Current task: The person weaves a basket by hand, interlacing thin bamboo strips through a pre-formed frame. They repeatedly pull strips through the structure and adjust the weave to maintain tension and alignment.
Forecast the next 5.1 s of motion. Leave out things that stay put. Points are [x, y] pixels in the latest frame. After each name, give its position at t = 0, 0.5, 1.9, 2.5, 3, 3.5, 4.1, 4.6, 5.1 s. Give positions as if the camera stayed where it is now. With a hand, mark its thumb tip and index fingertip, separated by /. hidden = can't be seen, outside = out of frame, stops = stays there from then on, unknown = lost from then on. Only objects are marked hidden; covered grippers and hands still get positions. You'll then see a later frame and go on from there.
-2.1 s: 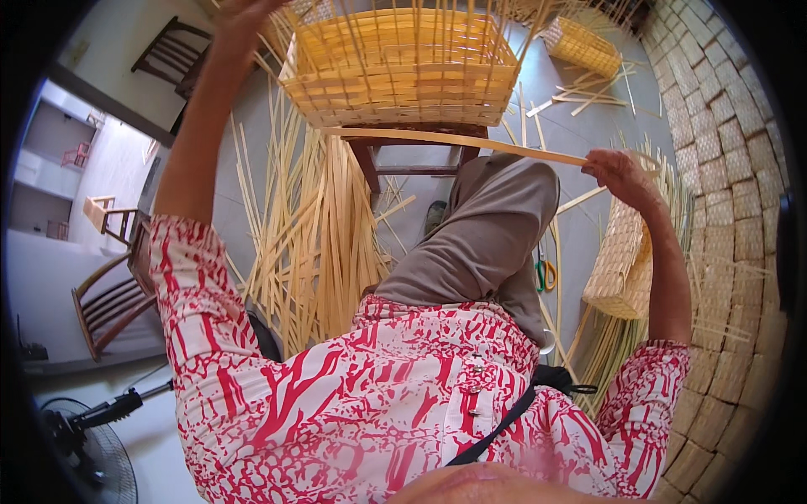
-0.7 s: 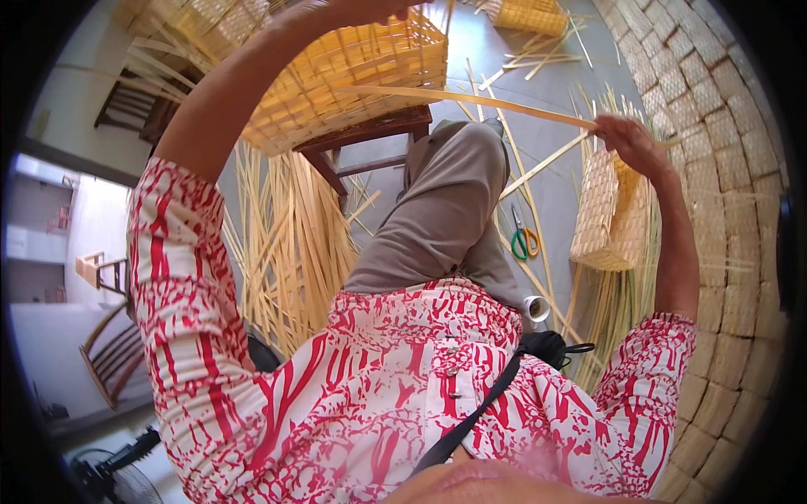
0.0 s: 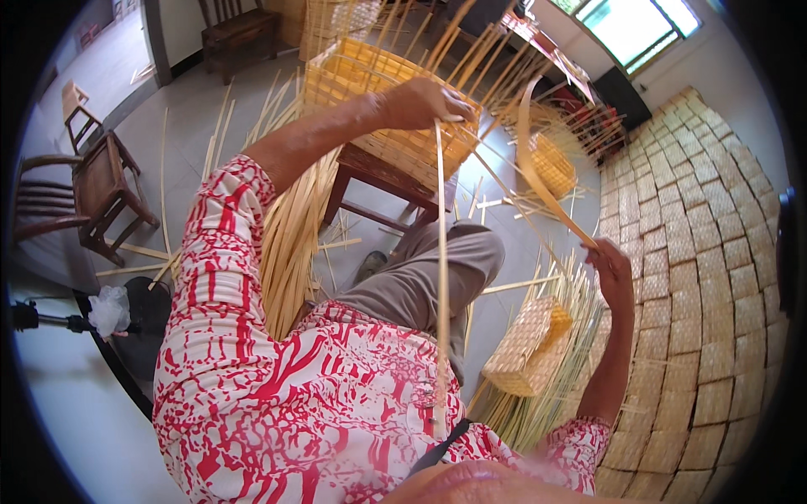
long flat bamboo weaving strip: [536, 183] [725, 242] [464, 124] [476, 130] [472, 128] [474, 132] [471, 135] [464, 138] [455, 134]
left hand: [452, 116]/[474, 119] [449, 110]/[480, 115] outside [315, 54]/[320, 43] [322, 55]/[315, 35] [372, 87]/[383, 70] [384, 73]/[383, 79] [369, 85]/[376, 89] [375, 97]/[396, 65]
right hand: [595, 251]/[588, 242] [715, 245]/[710, 229] [499, 152]/[496, 159] [506, 150]/[502, 158] [503, 152]/[500, 158] [502, 154]/[498, 160] [499, 156]/[496, 161] stops

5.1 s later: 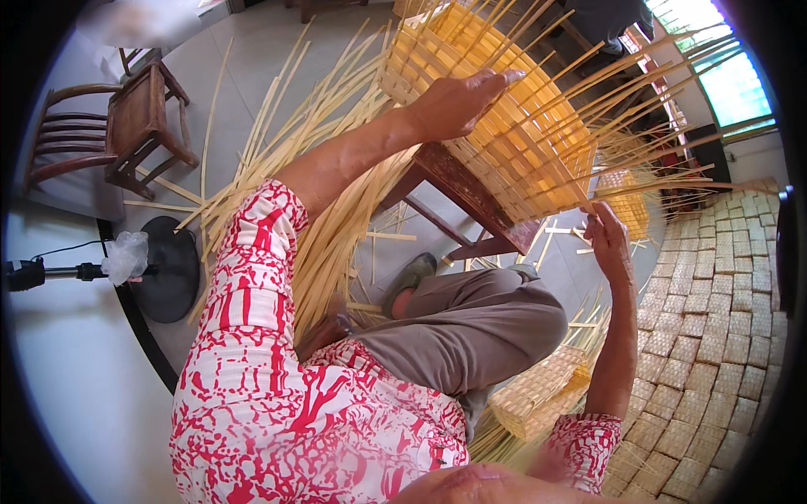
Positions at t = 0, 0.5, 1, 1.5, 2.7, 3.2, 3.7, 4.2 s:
unfinished woven bamboo basket: [492, 113] [499, 133] [492, 135] [506, 170] [537, 114] [521, 129] [561, 133] [555, 130]
long flat bamboo weaving strip: [561, 174] [552, 187] [577, 223] [590, 231] [580, 146] [560, 185] [579, 259] [556, 258]
left hand: [483, 98]/[520, 71] [480, 146]/[510, 135] [528, 173]/[530, 165] [512, 184]/[519, 182] [510, 132]/[505, 127] [502, 172]/[497, 163] [525, 179]/[520, 159] [522, 173]/[522, 158]
right hand: [594, 216]/[586, 209] [560, 202]/[556, 194] [534, 188]/[532, 175] [540, 199]/[548, 203] [589, 153]/[594, 145] [589, 181]/[577, 168] [586, 181]/[571, 151] [604, 166]/[589, 161]

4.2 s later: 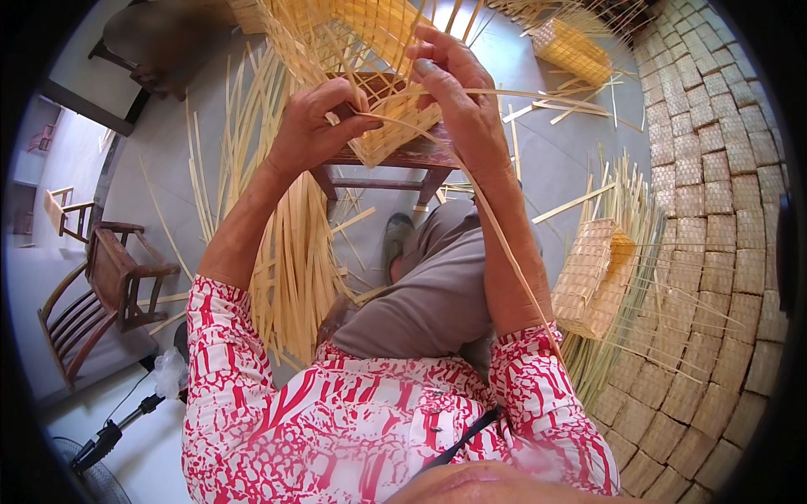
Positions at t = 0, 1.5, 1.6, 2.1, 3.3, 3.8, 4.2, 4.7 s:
unfinished woven bamboo basket: [359, 63] [376, 48] [377, 50] [350, 90] [346, 108] [349, 91] [349, 98] [332, 92]
long flat bamboo weaving strip: [467, 174] [523, 64] [532, 63] [463, 74] [429, 103] [433, 102] [437, 97] [418, 105]
left hand: [372, 121]/[361, 108] [373, 91]/[363, 89] [374, 96]/[363, 93] [295, 112]/[292, 106] [274, 71]/[281, 53] [385, 98]/[384, 76] [379, 105]/[375, 101] [360, 103]/[354, 102]
right hand: [425, 57]/[415, 62] [541, 89]/[517, 82] [550, 77]/[519, 79] [453, 77]/[444, 75] [442, 107]/[435, 100] [425, 104]/[419, 93] [412, 100]/[406, 87] [386, 101]/[404, 99]

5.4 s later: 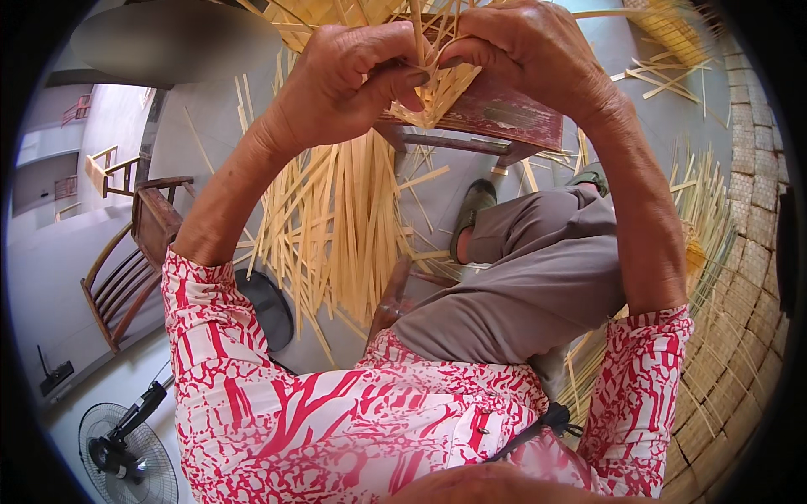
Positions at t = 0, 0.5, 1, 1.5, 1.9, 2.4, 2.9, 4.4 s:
unfinished woven bamboo basket: [385, 38] [405, 46] outside outside outside outside outside outside
long flat bamboo weaving strip: [504, 23] [441, 49] outside [536, 35] [620, 152] [561, 156] [645, 51] [562, 12]
left hand: [419, 77]/[410, 72] [420, 62]/[419, 33] [407, 48]/[402, 45] [421, 61]/[410, 49] [424, 59]/[415, 45] [429, 58]/[417, 39] [423, 46]/[416, 40] [307, 42]/[274, 30]
right hand: [457, 55]/[477, 49] [447, 47]/[469, 37] [457, 29]/[470, 24] [540, 1]/[522, 18] [486, 53]/outside outside [552, 2]/[517, 1] outside/[549, 0]

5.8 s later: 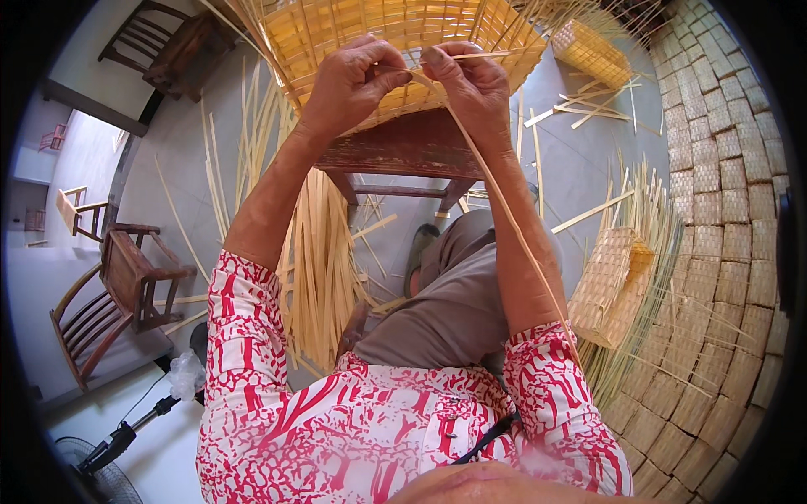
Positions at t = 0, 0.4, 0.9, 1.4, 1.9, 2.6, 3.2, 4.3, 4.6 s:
unfinished woven bamboo basket: [401, 50] [402, 53] [385, 76] [383, 78] [388, 70] [380, 68] [371, 74] [359, 74] [359, 73]
long flat bamboo weaving strip: [492, 186] [527, 63] [516, 88] [531, 110] [516, 203] [529, 165] [523, 63] [567, 125] [579, 147]
left hand: [407, 76]/[399, 70] [395, 58]/[391, 56] [332, 99]/[330, 95] [422, 90]/[416, 85] [423, 91]/[416, 83] [423, 89]/[416, 83] [424, 67]/[427, 62] [477, 101]/[484, 89] [481, 90]/[479, 79]
right hand: [428, 58]/[427, 55] [451, 76]/[440, 72] [501, 78]/[493, 86] [518, 99]/[519, 87] [431, 88]/[443, 29] [499, 51]/[500, 44] [518, 60]/[516, 53] [535, 97]/[529, 97] [514, 117]/[510, 83]

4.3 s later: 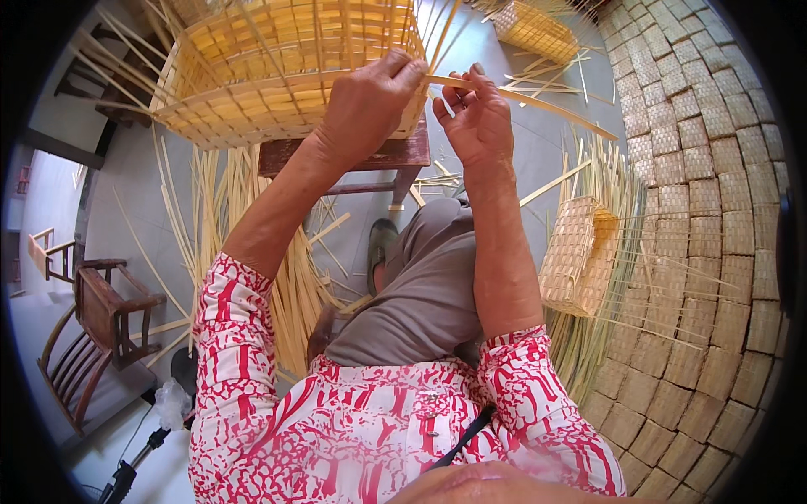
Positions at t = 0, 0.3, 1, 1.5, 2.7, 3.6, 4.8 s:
unfinished woven bamboo basket: [290, 73] [289, 72] [288, 79] [287, 84] [316, 133] [339, 159] [264, 67]
long flat bamboo weaving strip: [511, 96] [526, 116] [555, 98] [521, 95] [356, 130] hidden [376, 111]
left hand: [413, 83]/[419, 70] [415, 71]/[412, 61] [424, 65]/[418, 59] [417, 65]/[411, 60] [323, 158]/[329, 141] [333, 159]/[315, 124] [282, 123]/[275, 123]
right hand: [475, 72]/[469, 73] [454, 94]/[446, 60] [463, 62]/[456, 63] [439, 71]/[465, 53] [354, 137]/[387, 120] [347, 149]/[366, 122] [324, 58]/[304, 50]

